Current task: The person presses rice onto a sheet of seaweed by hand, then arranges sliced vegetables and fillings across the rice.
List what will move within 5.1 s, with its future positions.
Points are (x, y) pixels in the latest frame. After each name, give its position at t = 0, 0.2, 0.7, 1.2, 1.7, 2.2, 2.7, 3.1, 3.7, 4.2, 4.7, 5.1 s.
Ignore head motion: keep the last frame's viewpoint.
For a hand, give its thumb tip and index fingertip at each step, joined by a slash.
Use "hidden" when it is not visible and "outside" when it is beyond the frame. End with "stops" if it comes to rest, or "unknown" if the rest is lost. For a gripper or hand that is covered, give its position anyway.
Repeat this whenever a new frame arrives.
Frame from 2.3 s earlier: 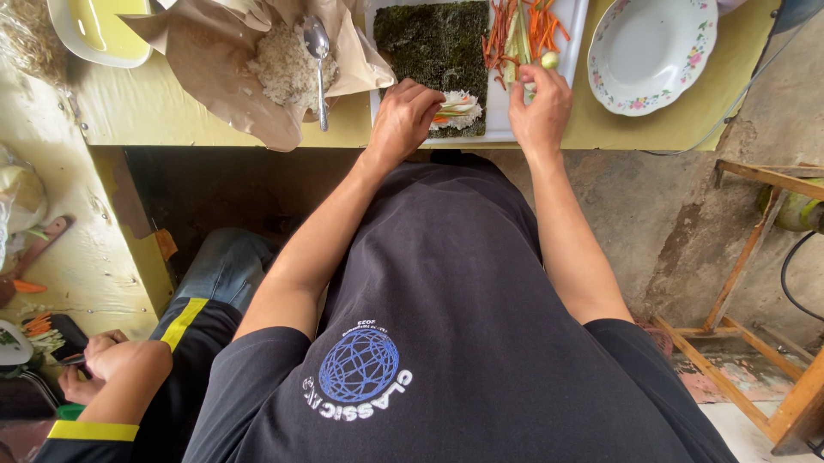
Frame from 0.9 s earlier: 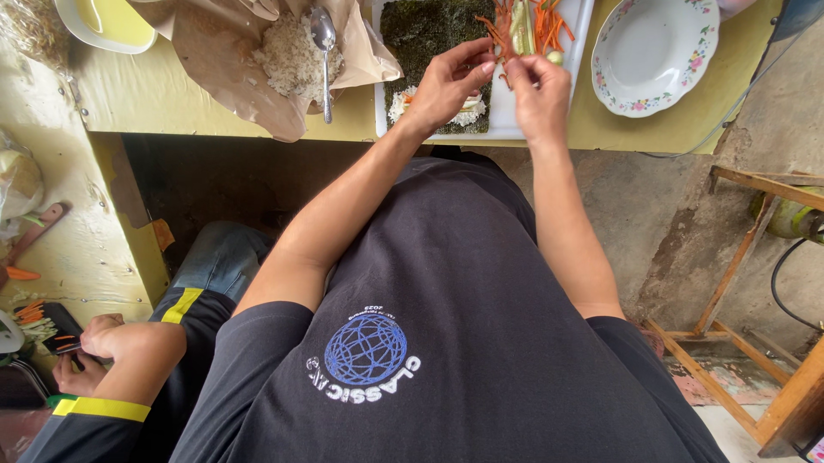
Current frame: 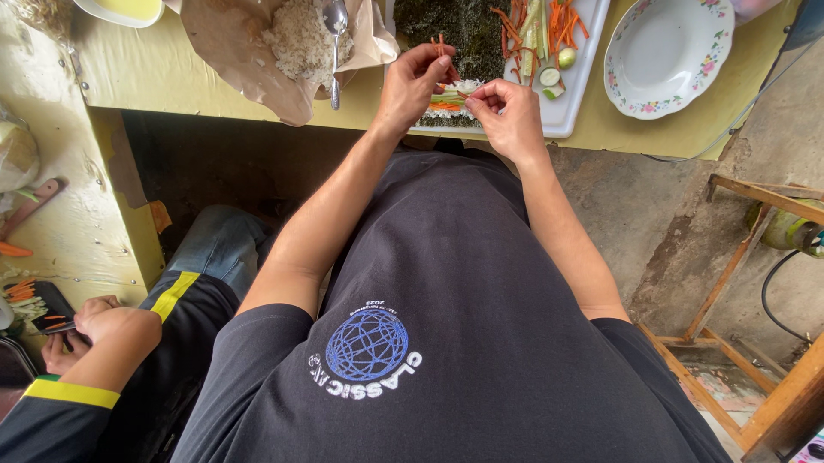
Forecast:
bunch of thin reddish filling strips: (444, 57) (422, 61) (421, 65) (427, 71) (427, 76) (434, 74) (443, 76) (455, 82) stops
left hand: (444, 59)/(452, 54) (423, 66)/(426, 54) (418, 73)/(419, 57) (417, 79)/(420, 70) (421, 82)/(425, 71) (418, 78)/(424, 68) (437, 79)/(441, 71) (447, 89)/(452, 81) (440, 86)/(436, 76) (437, 91)/(436, 82) (447, 116)/(446, 87) (447, 102)/(449, 84)
right hand: (468, 100)/(472, 100) (468, 97)/(469, 93) (451, 81)/(452, 79) (447, 97)/(449, 93) (447, 98)/(451, 91) (452, 77)/(447, 75) (455, 81)/(454, 56) (456, 89)/(455, 78) (460, 91)/(456, 88) (457, 96)/(461, 94) (460, 95)/(465, 85) (461, 99)/(457, 89)

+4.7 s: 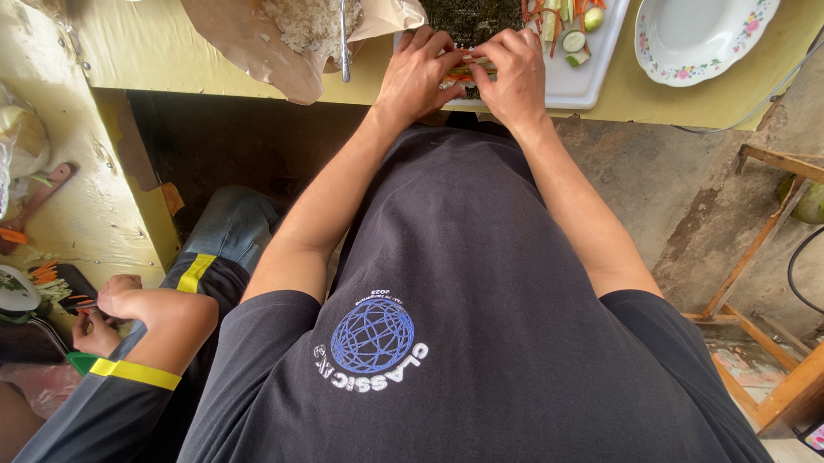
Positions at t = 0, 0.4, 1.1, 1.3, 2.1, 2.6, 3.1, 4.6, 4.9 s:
bunch of thin reddish filling strips: (466, 57) (465, 56) (473, 62) (471, 63) (445, 63) (454, 64) (455, 54) stops
single thin reddish strip: hidden hidden hidden (453, 30) (453, 30) (453, 30) (447, 30) (457, 84) (461, 82)
left hand: (460, 90)/(459, 57) (460, 74)/(463, 53) (456, 84)/(462, 54) (456, 83)/(460, 53) (434, 80)/(432, 55) (437, 75)/(435, 71) (439, 84)/(438, 73) (453, 101)/(440, 82) (451, 88)/(442, 85)
right hand: (474, 66)/(480, 55) (475, 70)/(471, 60) (506, 66)/(511, 64) (502, 68)/(506, 66) (461, 67)/(467, 67) (473, 63)/(480, 58) (468, 25)/(471, 25) (468, 83)/(476, 81) (466, 85)/(478, 80)

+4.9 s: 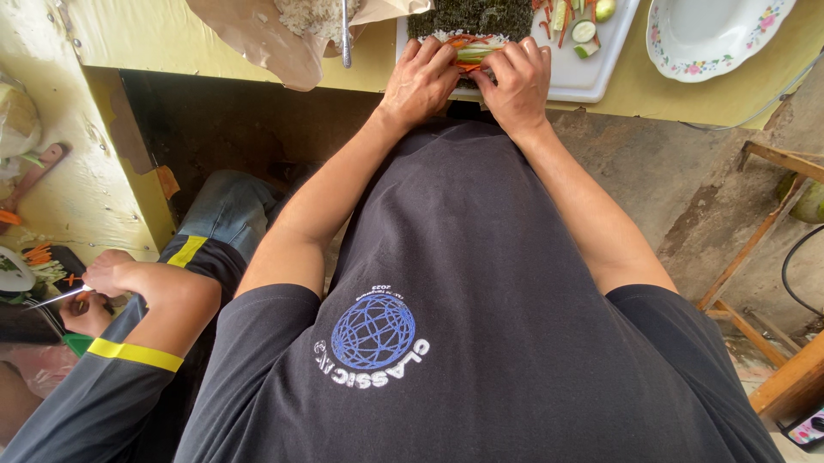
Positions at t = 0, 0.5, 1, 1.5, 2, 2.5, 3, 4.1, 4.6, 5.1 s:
bunch of thin reddish filling strips: (539, 6) (539, 6) (539, 6) outside outside (493, 41) (474, 49) (483, 55) (500, 51) (479, 57)
left hand: (457, 76)/(449, 73) (455, 79)/(452, 69) (456, 81)/(458, 68) (452, 68)/(454, 59) (449, 63)/(452, 55) (453, 57)/(454, 21) (464, 61)/(463, 38) (459, 61)/(459, 46) (480, 64)/(481, 44) (445, 33)/(471, 15)
right hand: (472, 73)/(485, 68) (482, 80)/(496, 77) (548, 20)/(559, 10) unknown

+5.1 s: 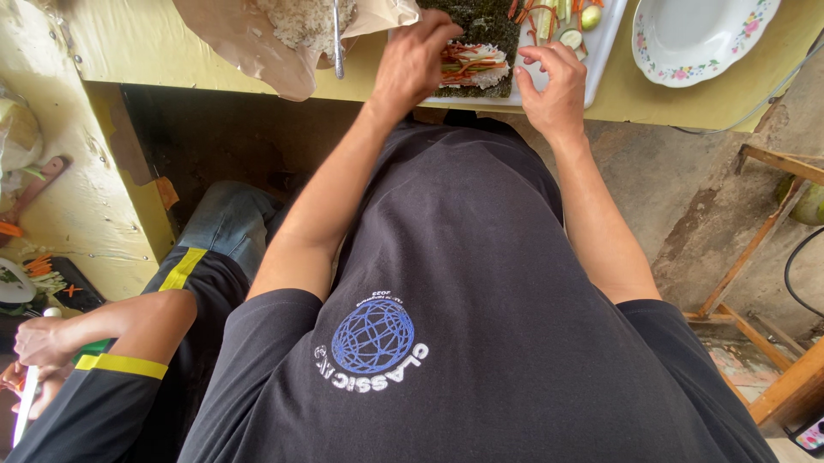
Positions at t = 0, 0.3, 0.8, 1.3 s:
left hand: (432, 47)/(457, 29) (422, 23)/(447, 22) (419, 56)/(422, 48) (430, 69)/(429, 62)
right hand: (518, 66)/(520, 50) (522, 57)/(525, 42) (522, 63)/(524, 51) (501, 72)/(501, 60)

